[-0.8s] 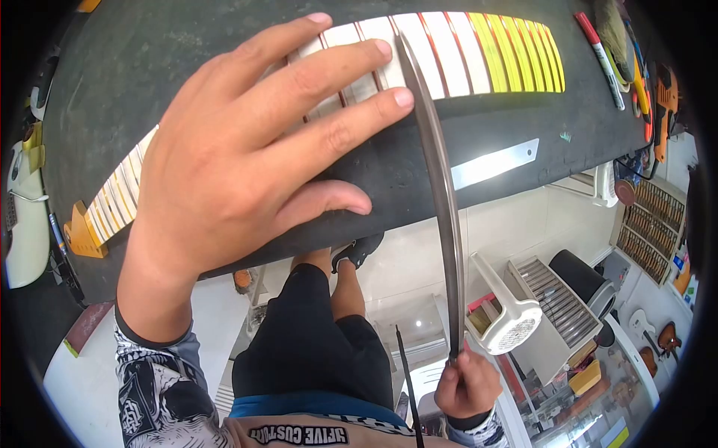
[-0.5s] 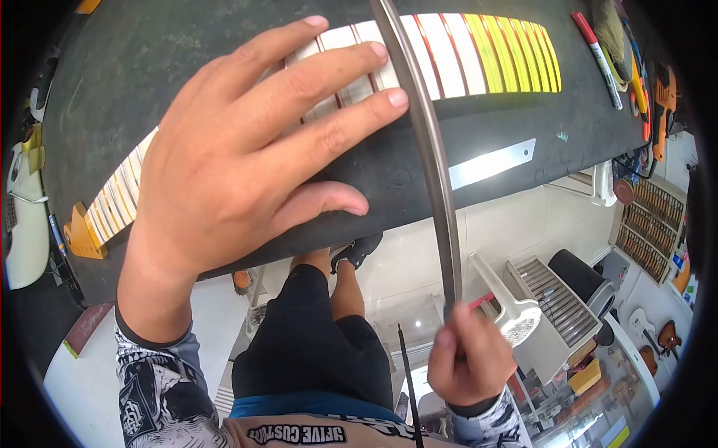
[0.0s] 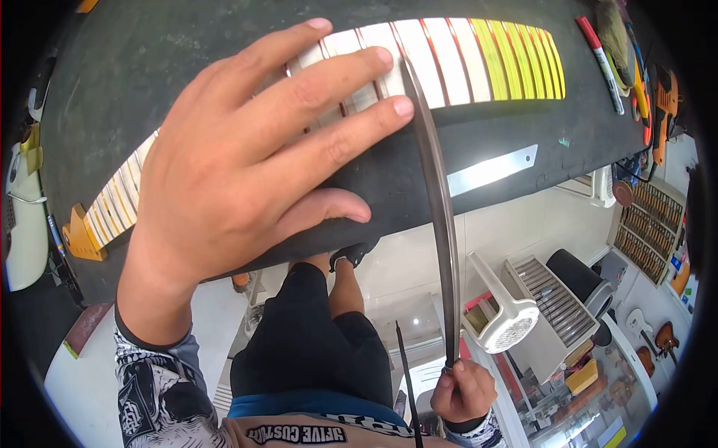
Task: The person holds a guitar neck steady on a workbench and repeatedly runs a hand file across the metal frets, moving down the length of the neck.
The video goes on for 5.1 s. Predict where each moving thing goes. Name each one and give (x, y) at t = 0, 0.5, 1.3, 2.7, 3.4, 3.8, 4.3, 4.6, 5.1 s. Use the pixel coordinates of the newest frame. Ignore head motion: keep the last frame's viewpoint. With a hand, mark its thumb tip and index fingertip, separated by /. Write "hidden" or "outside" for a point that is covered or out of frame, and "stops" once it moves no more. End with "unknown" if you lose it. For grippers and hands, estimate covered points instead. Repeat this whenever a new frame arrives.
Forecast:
long metal hand file: (442, 213) (517, 177) (436, 209) (484, 178) (434, 227) (436, 201) (508, 127) (476, 190) (450, 221)
left hand: (347, 215)/(385, 111) (352, 213)/(397, 106) (354, 212)/(400, 106) (355, 211)/(396, 102) (349, 214)/(393, 108) (353, 217)/(388, 108) (353, 217)/(385, 107) (360, 203)/(394, 76) (384, 223)/(420, 122)
right hand: (444, 374)/(454, 359) (464, 354)/(485, 334) (446, 369)/(458, 356) (459, 315)/(477, 286) (450, 382)/(460, 369) (454, 381)/(464, 362) (470, 330)/(498, 300) (464, 365)/(481, 347) (461, 379)/(472, 367)

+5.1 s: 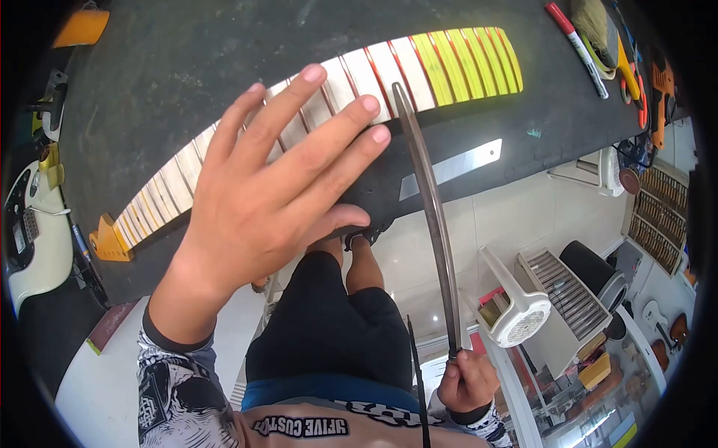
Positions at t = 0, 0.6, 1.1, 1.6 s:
long metal hand file: (435, 215) (434, 224) (424, 154) (433, 169)
left hand: (354, 219)/(371, 136) (346, 209)/(374, 128) (343, 208)/(364, 121) unknown
right hand: (451, 364)/(458, 352) (448, 372)/(453, 355) (440, 321)/(447, 289) (448, 339)/(455, 312)

